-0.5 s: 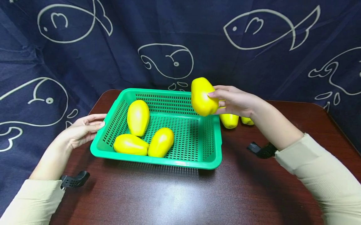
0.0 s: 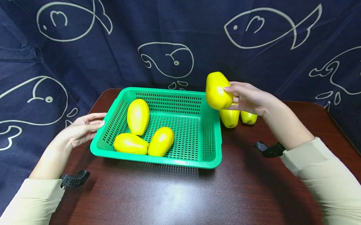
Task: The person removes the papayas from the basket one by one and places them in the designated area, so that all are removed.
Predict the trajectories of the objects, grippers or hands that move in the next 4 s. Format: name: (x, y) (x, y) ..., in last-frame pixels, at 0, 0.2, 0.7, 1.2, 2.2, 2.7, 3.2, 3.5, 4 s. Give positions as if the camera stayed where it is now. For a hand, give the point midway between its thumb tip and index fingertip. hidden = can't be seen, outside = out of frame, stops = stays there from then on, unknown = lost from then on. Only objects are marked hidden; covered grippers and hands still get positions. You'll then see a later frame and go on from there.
yellow papaya: (218, 91) (223, 90) (237, 87) (245, 90) (265, 93) (272, 97) (277, 102) (276, 106) (271, 112)
right hand: (224, 88) (231, 87) (244, 86) (252, 87) (273, 92) (281, 96) (286, 101) (285, 104) (279, 110)

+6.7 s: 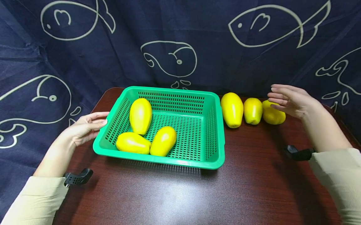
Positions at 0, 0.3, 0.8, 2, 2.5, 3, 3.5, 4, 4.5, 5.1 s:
yellow papaya: (164, 142) (164, 142) (164, 142) (164, 142) (164, 142) (164, 142) (165, 143) (170, 149) (171, 149) (168, 147)
right hand: (274, 87) (255, 84) (220, 86) (171, 105) (171, 116) (163, 126) (165, 134) (167, 146) (169, 147) (166, 143)

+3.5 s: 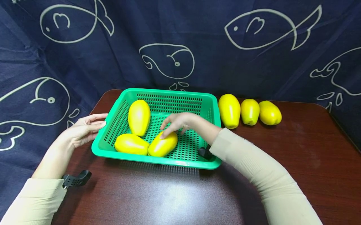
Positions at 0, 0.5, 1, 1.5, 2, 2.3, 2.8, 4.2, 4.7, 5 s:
yellow papaya: (163, 144) (168, 149) (170, 149) (166, 147) (164, 140) (163, 133) (168, 123) (196, 107) (205, 107) (211, 108)
right hand: (164, 135) (166, 147) (167, 147) (165, 143) (163, 134) (164, 126) (170, 116) (201, 100) (211, 100) (217, 100)

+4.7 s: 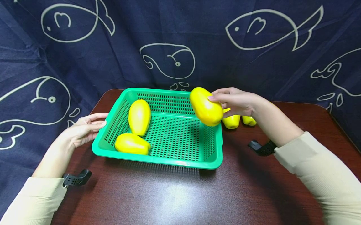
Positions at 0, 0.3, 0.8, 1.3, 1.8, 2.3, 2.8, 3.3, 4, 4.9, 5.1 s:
yellow papaya: (206, 107) (212, 108) (222, 112) (230, 115) (235, 124) (238, 130) (239, 138) (239, 141) (238, 145) stops
right hand: (212, 100) (217, 100) (228, 105) (236, 108) (241, 117) (245, 124) (247, 132) (246, 134) (244, 138) (245, 137) (246, 136)

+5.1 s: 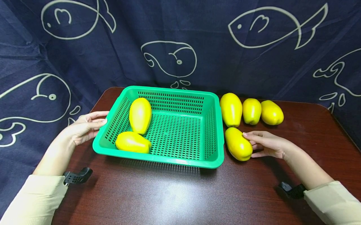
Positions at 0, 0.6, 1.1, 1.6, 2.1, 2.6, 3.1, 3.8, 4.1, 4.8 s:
right hand: (248, 135) (254, 119) (237, 100) (211, 91) (194, 91) (180, 93) (164, 99) (152, 107) (151, 108) (146, 110)

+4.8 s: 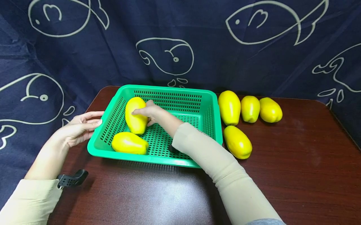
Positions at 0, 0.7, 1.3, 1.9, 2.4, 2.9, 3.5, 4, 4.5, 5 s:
yellow papaya: (136, 115) (135, 114) (133, 112) (133, 109) (135, 107) (142, 105) (156, 103) (169, 103) (182, 101) (197, 101)
right hand: (143, 110) (140, 107) (139, 104) (139, 100) (142, 97) (150, 96) (166, 92) (180, 93) (192, 90) (206, 91)

